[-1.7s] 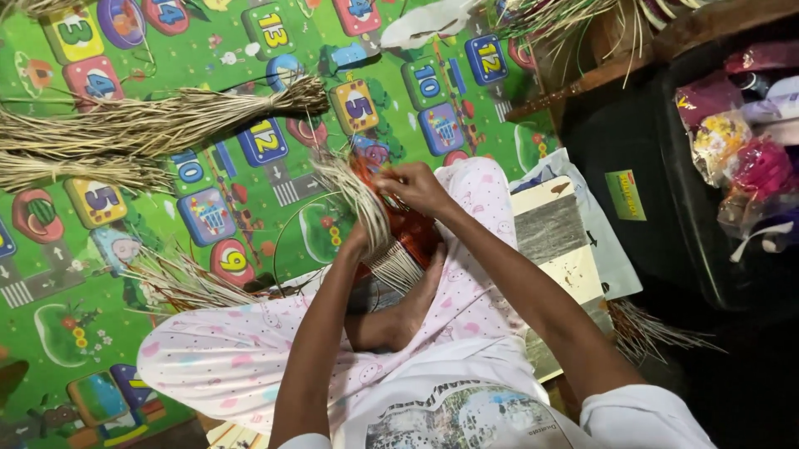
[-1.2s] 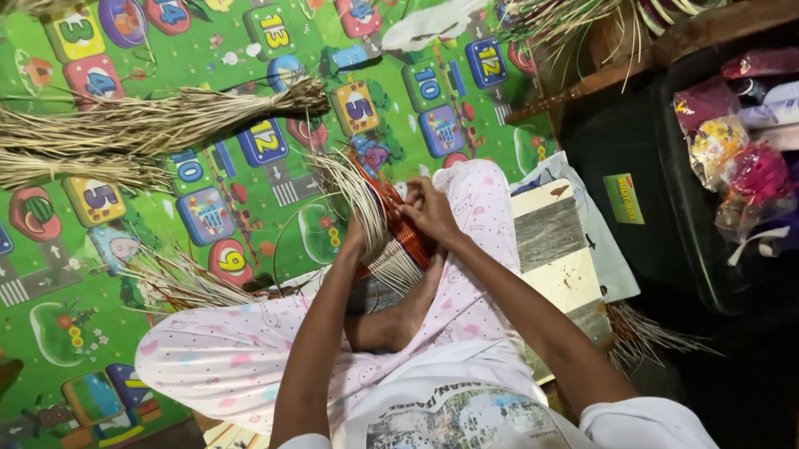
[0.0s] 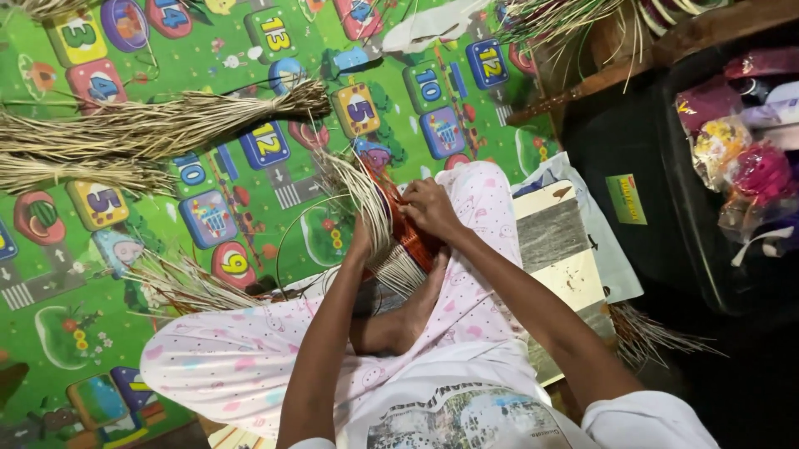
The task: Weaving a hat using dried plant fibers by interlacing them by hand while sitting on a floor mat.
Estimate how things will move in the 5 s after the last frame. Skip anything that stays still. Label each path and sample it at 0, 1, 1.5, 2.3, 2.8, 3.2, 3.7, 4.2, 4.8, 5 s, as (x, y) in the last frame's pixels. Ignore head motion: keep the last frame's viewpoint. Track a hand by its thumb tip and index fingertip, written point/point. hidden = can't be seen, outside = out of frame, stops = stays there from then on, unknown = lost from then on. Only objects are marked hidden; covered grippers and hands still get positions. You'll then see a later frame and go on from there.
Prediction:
partly woven hat of cream and rust-red fibers: (395, 234) (391, 236) (396, 235) (401, 220) (415, 217) (420, 216) (418, 224) (418, 232) stops
left hand: (404, 225)/(392, 207) (388, 199)/(391, 195) (394, 207)/(397, 211) (388, 188)/(380, 185) (364, 151)/(361, 151) (348, 138)/(346, 126) (306, 102)/(311, 101) (277, 151)/(273, 143) (281, 127)/(286, 116) (355, 149)/(357, 160)
right hand: (401, 208)/(405, 206) (404, 222)/(401, 217) (405, 202)/(404, 197) (416, 234)/(406, 212) (458, 227)/(452, 219) (495, 206)/(492, 217) (501, 214)/(483, 205) (517, 244)/(513, 256) (473, 225)/(475, 229) (464, 245)/(459, 243)

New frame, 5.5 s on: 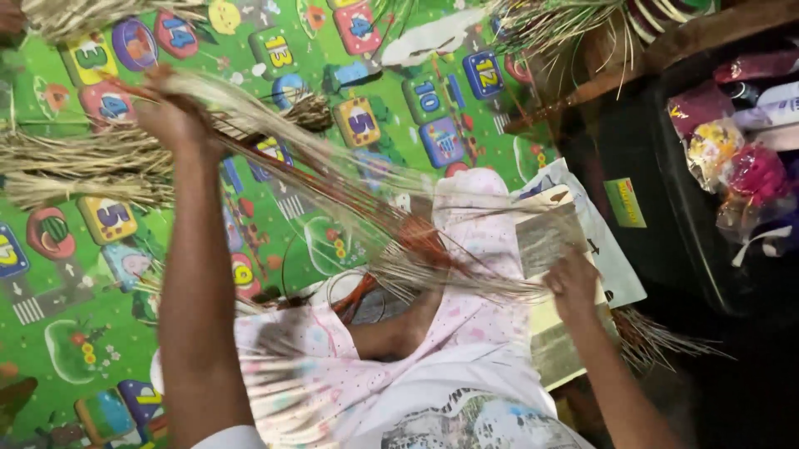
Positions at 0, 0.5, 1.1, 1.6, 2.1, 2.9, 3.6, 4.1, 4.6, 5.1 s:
partly woven hat of cream and rust-red fibers: (409, 239) (411, 255) (406, 258) (403, 257) (402, 257) (396, 259) (401, 258) (399, 255) stops
left hand: (137, 87)/(155, 72) (414, 224)/(418, 195) (406, 232)/(408, 214) (402, 229)/(401, 220) (395, 232)/(401, 220) (395, 210)/(389, 212) (402, 215)/(399, 213) (401, 224)/(395, 222) (401, 209)/(399, 211) (405, 215)/(400, 215)
right hand: (560, 260)/(560, 255) (589, 320)/(583, 334) (502, 240)/(500, 223) (410, 216)/(407, 217) (440, 129)/(430, 133) (400, 223)/(403, 203) (488, 113)/(471, 113) (410, 230)/(409, 223) (454, 139)/(447, 141) (414, 220)/(404, 215)

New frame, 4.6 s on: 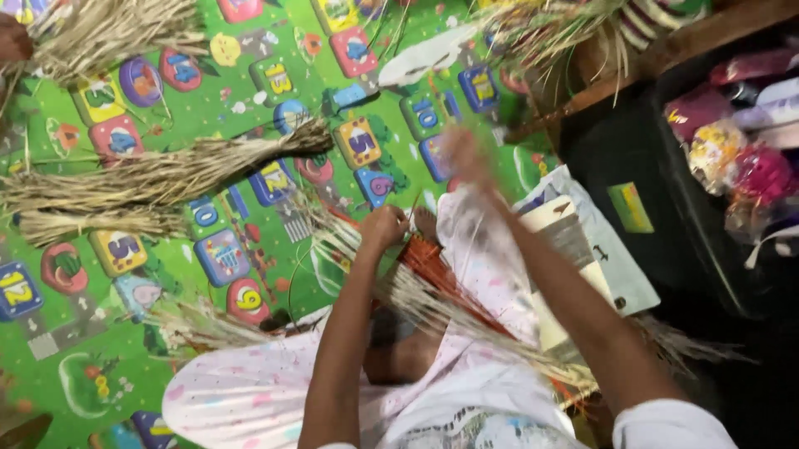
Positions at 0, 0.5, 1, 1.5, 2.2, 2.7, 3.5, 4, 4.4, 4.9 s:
partly woven hat of cream and rust-red fibers: (409, 268) (406, 266) (398, 265) (384, 273) (383, 263) (377, 258) (379, 254) (392, 267) (389, 262) (381, 269)
left hand: (404, 224)/(403, 226) (409, 231)/(404, 231) (371, 294)/(366, 296) (331, 311)/(332, 311) (339, 285)/(343, 273) (357, 292)/(353, 289) (371, 320)/(367, 312) (303, 313)/(299, 309) (207, 406)/(207, 395) (325, 376)/(322, 381)
right hand: (454, 154)/(447, 156) (418, 234)/(408, 230) (406, 239)/(405, 236) (376, 255)/(367, 243) (362, 292)/(356, 290) (364, 293)/(365, 296) (361, 276)/(371, 275) (366, 321)/(352, 311) (365, 314)/(344, 306) (352, 334)/(351, 328)

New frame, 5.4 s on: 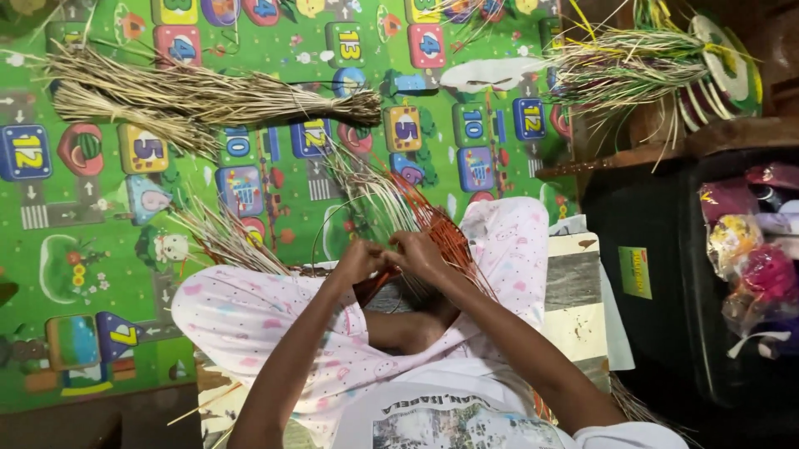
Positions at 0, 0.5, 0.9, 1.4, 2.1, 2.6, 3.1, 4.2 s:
left hand: (386, 265)/(389, 263) (392, 262)/(393, 262) (391, 259)/(392, 256) (395, 260)/(392, 258) (394, 257)/(389, 254) (398, 258)/(399, 258) (393, 258)/(391, 255) (395, 247)/(396, 247)
right hand: (388, 254)/(395, 251) (404, 263)/(405, 260) (396, 263)/(406, 257) (386, 247)/(383, 254) (377, 248)/(383, 244) (409, 258)/(411, 256) (405, 257)/(411, 254) (394, 248)/(407, 247)

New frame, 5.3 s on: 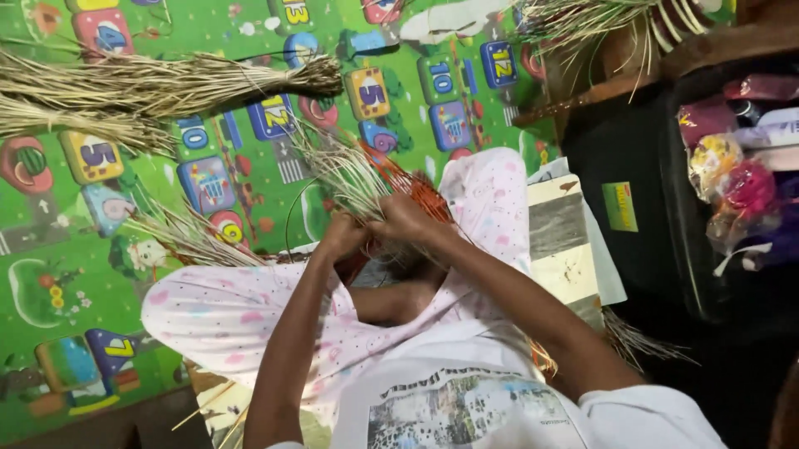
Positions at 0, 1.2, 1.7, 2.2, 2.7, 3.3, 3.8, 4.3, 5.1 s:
left hand: (374, 231)/(368, 238) (375, 226)/(377, 226) (380, 234)/(379, 232) (375, 222)/(372, 229) (374, 226)/(380, 224) (381, 232)/(379, 230) (384, 227)/(381, 221) stops
right hand: (376, 229)/(383, 223) (379, 222)/(390, 218) (388, 232)/(401, 227) (366, 215)/(379, 213) (376, 223)/(381, 204) (385, 204)/(396, 204) (372, 225)/(393, 214) (392, 219)/(405, 209) (377, 208)/(388, 198)

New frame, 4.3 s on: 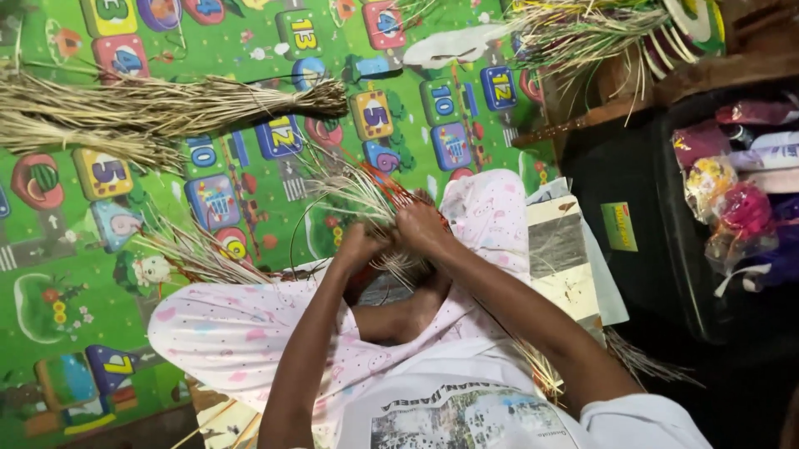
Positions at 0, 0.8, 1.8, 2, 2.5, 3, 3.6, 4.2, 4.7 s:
right hand: (394, 235)/(406, 226) (380, 224)/(391, 215) (395, 238)/(401, 219) (383, 223)/(399, 214) (395, 213)/(392, 196) (396, 230)/(397, 215) (396, 226)/(400, 212) (401, 227)/(403, 215) (403, 241)/(404, 225)

